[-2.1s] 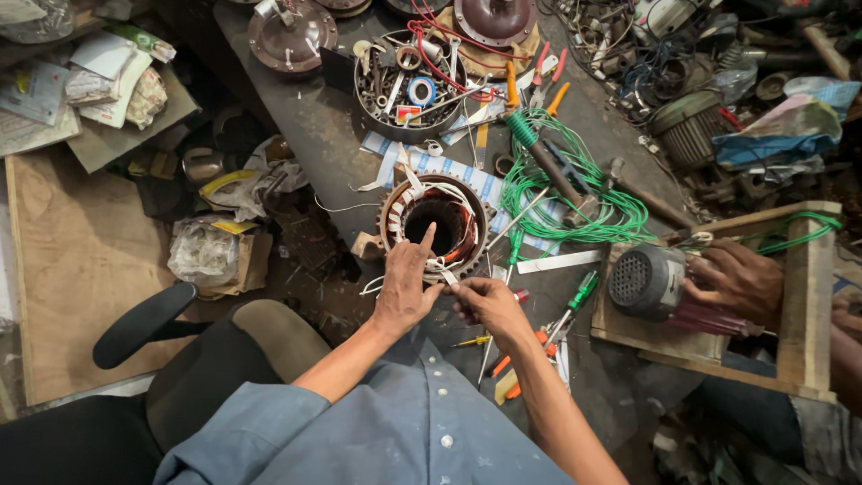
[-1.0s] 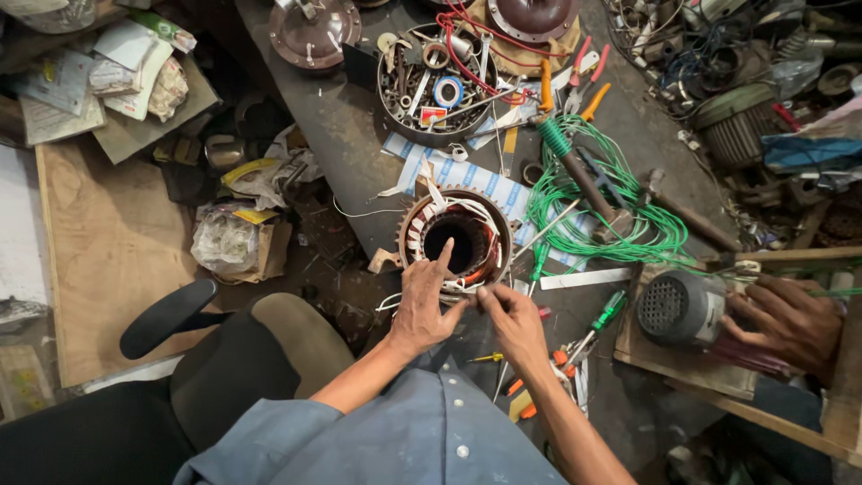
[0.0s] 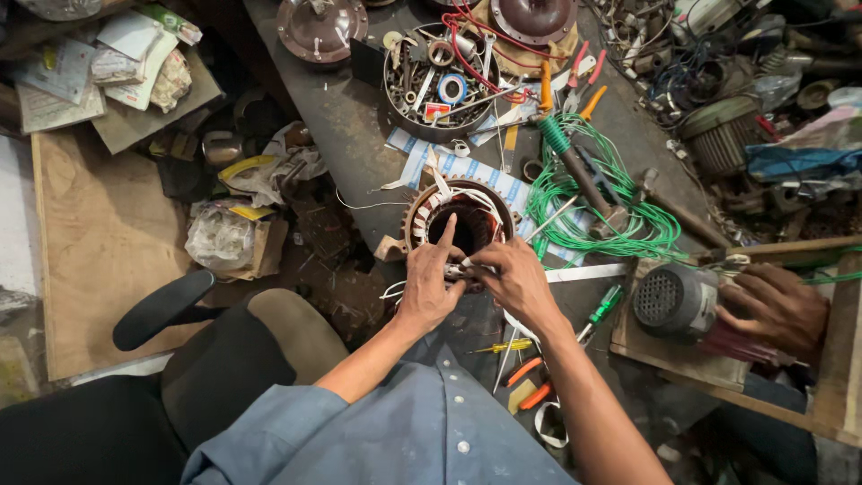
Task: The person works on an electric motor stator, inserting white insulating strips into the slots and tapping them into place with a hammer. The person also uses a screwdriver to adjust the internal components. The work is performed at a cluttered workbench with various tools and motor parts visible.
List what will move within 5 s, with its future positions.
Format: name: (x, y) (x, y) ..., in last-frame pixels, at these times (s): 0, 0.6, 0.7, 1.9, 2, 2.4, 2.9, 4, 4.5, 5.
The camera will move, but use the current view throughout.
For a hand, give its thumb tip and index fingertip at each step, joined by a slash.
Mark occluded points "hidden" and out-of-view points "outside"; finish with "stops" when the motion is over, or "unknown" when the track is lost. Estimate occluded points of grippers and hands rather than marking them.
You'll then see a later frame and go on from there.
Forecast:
white insulating tape strip: (512, 321) (509, 340) (509, 340) (454, 303) (455, 304) (455, 302) (459, 300) stops
small red-headed mallet: (550, 317) (550, 317) (550, 317) (550, 348) (547, 345) (561, 336) (533, 334) (476, 281) (479, 263) (474, 283)
left hand: (463, 280)/(449, 216) (472, 300)/(481, 258) (471, 303)/(479, 265) (459, 295)/(444, 285) (456, 291)/(445, 288) (457, 288)/(456, 299) (464, 296)/(465, 311) (463, 304)/(466, 315) (465, 309)/(462, 321) (466, 309)/(463, 323)
right hand: (473, 272)/(472, 262) (559, 327)/(556, 314) (571, 344)/(572, 334) (552, 379)/(561, 358) (550, 377)/(562, 349) (575, 368)/(582, 343) (543, 357)/(550, 328) (522, 315)/(513, 272) (521, 306)/(511, 262) (533, 329)/(522, 284)

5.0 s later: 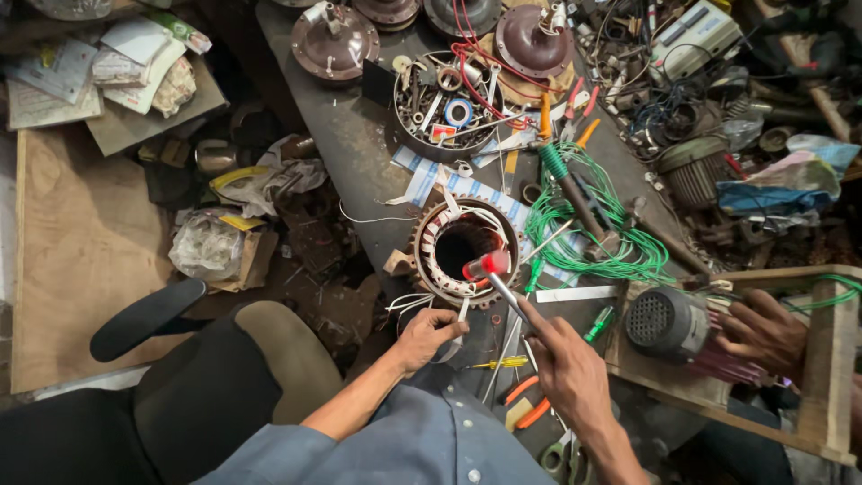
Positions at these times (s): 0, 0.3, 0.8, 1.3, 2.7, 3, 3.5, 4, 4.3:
white insulating tape strip: (461, 318) (464, 319) (462, 322) (463, 318) (465, 321) (455, 345) (464, 321) stops
small red-headed mallet: (509, 295) (507, 317) (504, 299) (502, 288) (516, 333) (502, 330) (502, 309) (500, 292) (514, 325)
right hand: (534, 348)/(525, 304) (532, 356)/(517, 325) (525, 346)/(521, 300) (521, 331)/(515, 284) (543, 365)/(518, 330) (541, 363)/(507, 325) (522, 353)/(507, 313) (521, 345)/(511, 297) (529, 352)/(515, 319)

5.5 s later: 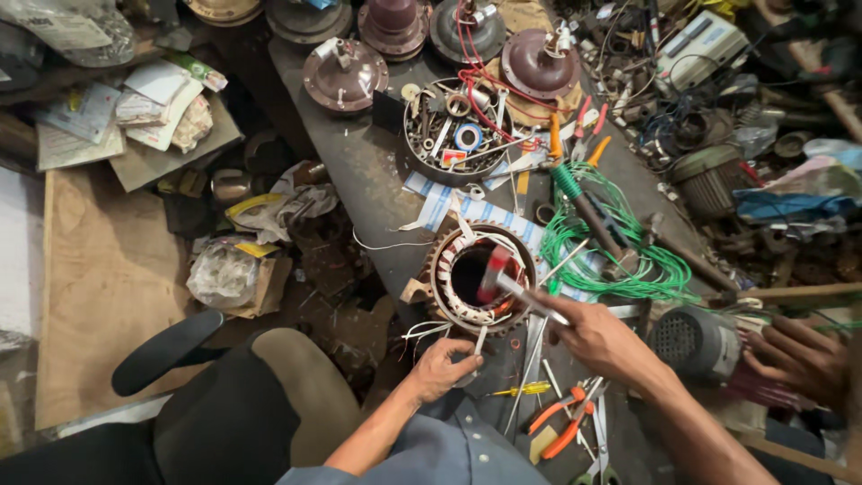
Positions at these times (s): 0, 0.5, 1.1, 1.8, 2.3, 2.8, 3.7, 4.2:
white insulating tape strip: (478, 346) (476, 342) (479, 343) (478, 341) (474, 341) (476, 338) (485, 352) (496, 328)
small red-headed mallet: (524, 292) (520, 288) (501, 305) (501, 307) (518, 344) (541, 332) (597, 379) (597, 379)
left hand: (482, 359)/(476, 359) (479, 358)/(479, 359) (480, 357)/(479, 361) (480, 357)/(478, 358) (481, 355)/(482, 358) (480, 355)/(480, 359) (490, 358)/(494, 377) (490, 349)/(490, 335)
right hand: (551, 330)/(525, 289) (533, 334)/(528, 292) (516, 340)/(510, 297) (510, 346)/(505, 303) (551, 384)/(525, 338) (554, 376)/(550, 335) (505, 345)/(497, 341) (508, 329)/(503, 326)

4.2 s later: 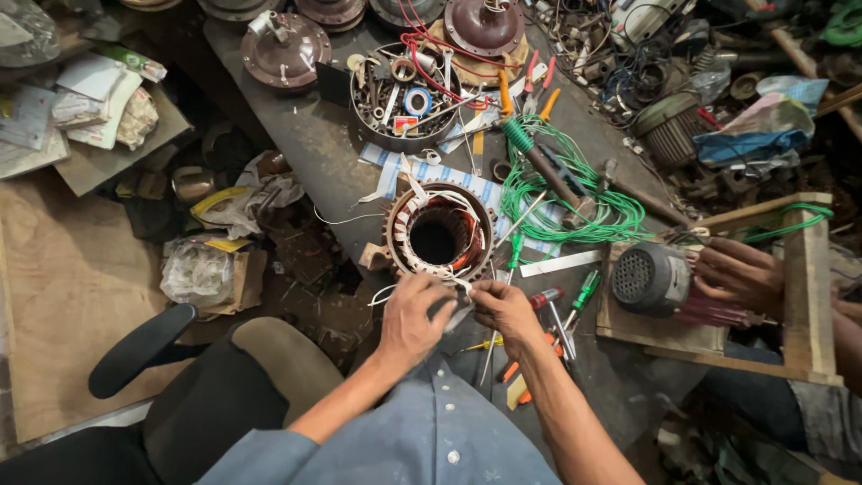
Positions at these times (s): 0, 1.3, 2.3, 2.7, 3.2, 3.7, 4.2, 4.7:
white insulating tape strip: (461, 290) (468, 274) (469, 327) (466, 330) (555, 336) (553, 351) (551, 354) (503, 329)
left hand: (453, 308)/(451, 295) (457, 277)/(454, 227) (451, 285)/(444, 229) (456, 281)/(450, 226) (470, 282)/(489, 244) (472, 299)/(497, 267) (467, 309)/(498, 281) (478, 323)/(481, 293)
right hand: (474, 290)/(470, 289) (476, 272)/(478, 264) (466, 268)/(465, 258) (460, 277)/(461, 266) (583, 370)/(586, 363) (606, 376)/(606, 363) (594, 354)/(596, 354) (535, 306)/(536, 293)

